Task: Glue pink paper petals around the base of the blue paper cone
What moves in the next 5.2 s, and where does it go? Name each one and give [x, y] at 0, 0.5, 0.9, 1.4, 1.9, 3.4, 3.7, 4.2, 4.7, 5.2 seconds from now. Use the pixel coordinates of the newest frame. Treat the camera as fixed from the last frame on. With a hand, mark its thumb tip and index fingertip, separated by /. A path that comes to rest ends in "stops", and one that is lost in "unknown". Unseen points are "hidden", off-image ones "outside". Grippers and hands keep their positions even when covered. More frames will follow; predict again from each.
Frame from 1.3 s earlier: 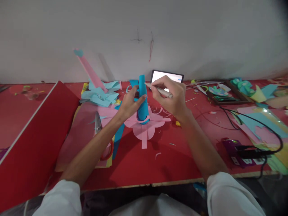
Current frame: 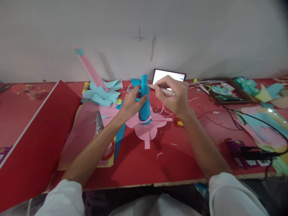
white pen: [162, 90] [160, 92] [162, 92] [162, 92] [160, 95] [160, 96] [162, 95] [160, 96] [161, 110] [160, 108]
left hand: [147, 96]/[146, 92] [147, 96]/[147, 92] [147, 96]/[147, 89] [146, 98]/[146, 91] [147, 101]/[146, 91] [147, 103]/[147, 91] [147, 103]/[147, 90] [147, 103]/[147, 89] [146, 100]/[145, 89] [146, 100]/[144, 90]
right hand: [155, 86]/[156, 90] [154, 90]/[155, 93] [155, 89]/[156, 93] [156, 90]/[157, 94] [153, 94]/[154, 96] [154, 95]/[155, 98] [155, 94]/[156, 98] [156, 95]/[157, 99] [155, 108]/[155, 110] [154, 107]/[153, 108]

